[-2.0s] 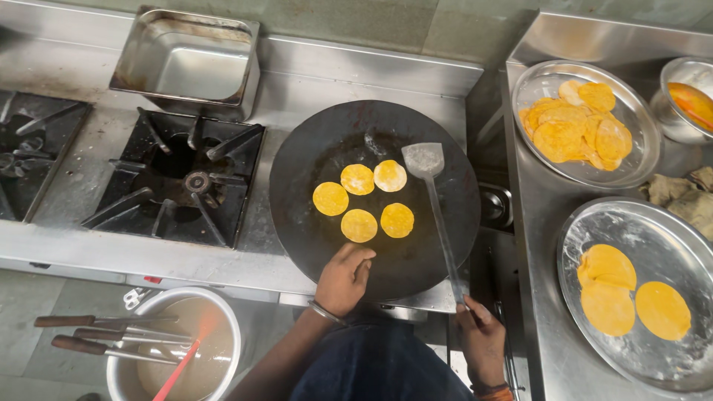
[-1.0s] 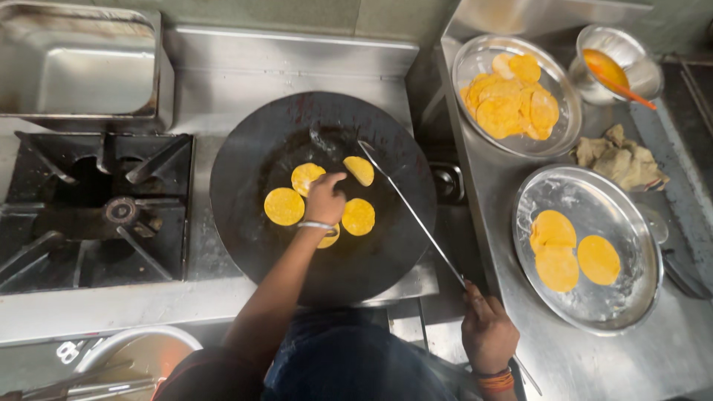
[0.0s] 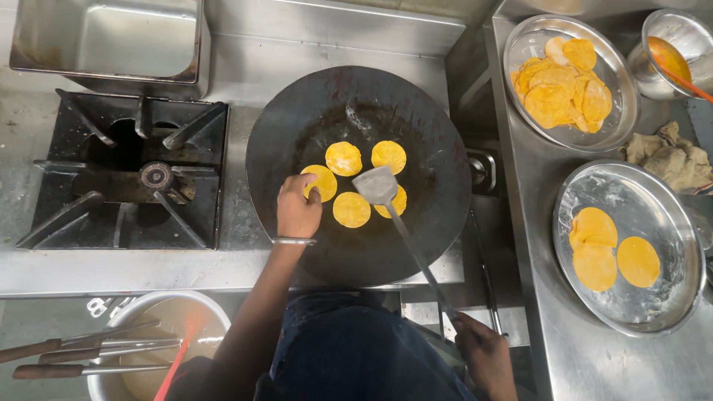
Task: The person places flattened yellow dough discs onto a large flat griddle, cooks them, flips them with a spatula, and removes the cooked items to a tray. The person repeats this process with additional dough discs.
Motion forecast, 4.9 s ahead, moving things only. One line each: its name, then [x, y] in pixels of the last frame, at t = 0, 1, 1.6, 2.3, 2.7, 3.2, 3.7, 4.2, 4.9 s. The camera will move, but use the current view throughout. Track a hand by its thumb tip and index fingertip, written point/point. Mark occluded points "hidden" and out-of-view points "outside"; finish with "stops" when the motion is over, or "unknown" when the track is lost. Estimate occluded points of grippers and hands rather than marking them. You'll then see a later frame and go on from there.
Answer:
long metal spatula: [410, 243] [451, 240] [460, 285] [441, 268] [403, 273] [435, 264] [375, 249] [420, 272] [414, 244]
yellow dough disc: [343, 158] [343, 158] [343, 158] [343, 158] [343, 158] [343, 158] [343, 158] [343, 158] [391, 144]
yellow dough disc: [320, 183] [320, 183] [320, 183] [320, 183] [320, 183] [320, 183] [329, 174] [405, 153] hidden
yellow dough disc: [392, 203] [392, 203] [392, 203] [392, 203] [355, 201] [407, 154] [407, 154] hidden hidden
left hand: [314, 190]/[313, 177] [353, 221]/[352, 212] [377, 217]/[376, 205] [356, 177]/[361, 162] [352, 219]/[353, 208] [338, 192]/[342, 177] [326, 193]/[324, 180] [342, 191]/[349, 179] [370, 163]/[373, 151]
right hand: [459, 329]/[455, 320] [485, 326]/[483, 319] [507, 385]/[505, 369] [489, 360]/[488, 347] [467, 351]/[459, 337] [491, 356]/[486, 339] [428, 311]/[418, 300] [471, 360]/[467, 348] [444, 327]/[433, 323]

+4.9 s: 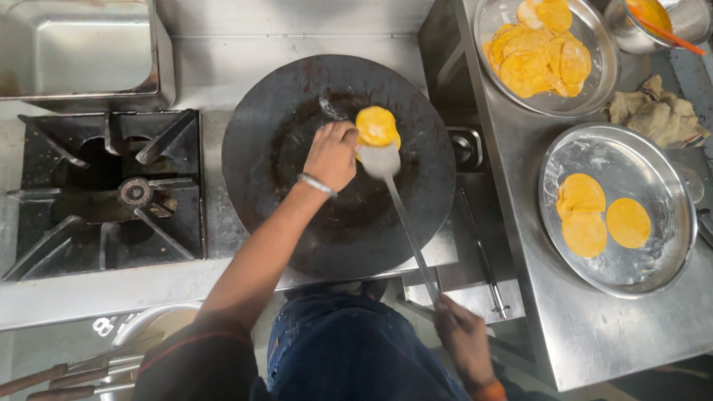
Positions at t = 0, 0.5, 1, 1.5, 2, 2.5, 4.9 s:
long metal spatula: [407, 227] [401, 203] [518, 112] [448, 248] [373, 107] [188, 195] [273, 281]
yellow dough disc: [375, 125] [390, 128] outside hidden hidden hidden hidden
left hand: [354, 148]/[356, 134] [392, 134]/[380, 124] [504, 26]/outside [373, 248]/[374, 241] [330, 240]/[337, 233] [204, 287]/[220, 300] [459, 249]/[454, 246]
right hand: [441, 308]/[431, 304] [431, 273]/[425, 264] [505, 211]/[506, 194] [470, 341]/[469, 330] [349, 231]/[343, 225] [400, 266]/[387, 268] [585, 127]/[588, 116]

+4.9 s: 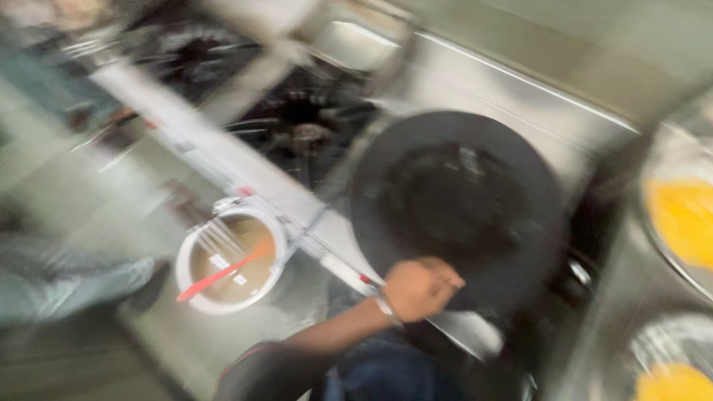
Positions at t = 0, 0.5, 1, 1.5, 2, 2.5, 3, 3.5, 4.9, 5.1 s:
yellow dough disc: hidden outside outside [467, 298] [437, 268] [389, 225] stops
yellow dough disc: [641, 377] [641, 377] [641, 377] [641, 377] [641, 377] [641, 377] [641, 377] [641, 377] [644, 394] [651, 391]
left hand: [455, 286]/[455, 286] [405, 274]/[400, 269] [418, 284]/[419, 284] [461, 254]/[486, 278] [425, 295]/[433, 255] [340, 224]/[338, 207] [421, 286]/[427, 271] [455, 325]/[457, 311] [501, 356]/[501, 354] [517, 359]/[518, 359]
right hand: [665, 299]/[677, 295] outside outside [464, 345]/[474, 333] [483, 281]/[440, 254] [389, 269]/[402, 256] outside outside outside/[675, 393] outside/[681, 391]

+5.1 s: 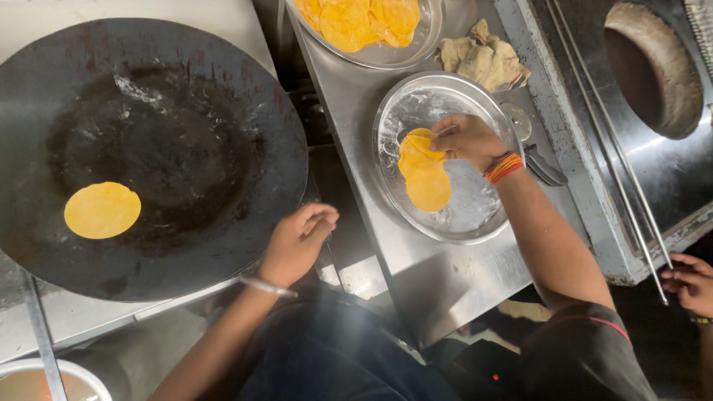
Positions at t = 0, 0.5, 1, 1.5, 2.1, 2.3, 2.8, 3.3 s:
yellow dough disc: [422, 146] [367, 173] [269, 184] [222, 130] [116, 141] stops
left hand: [332, 221]/[335, 217] [344, 147]/[379, 162] [253, 207]/[242, 161] [75, 314]/[60, 286] [134, 259]/[130, 236] [229, 239]/[229, 217] [292, 250]/[290, 233] [280, 244]/[279, 232]
right hand: [434, 147]/[434, 133] [370, 207]/[363, 184] [293, 177]/[237, 176] [208, 134]/[191, 105] [324, 186]/[332, 172] [495, 170]/[495, 165] [446, 147]/[442, 136] [451, 147]/[451, 141]

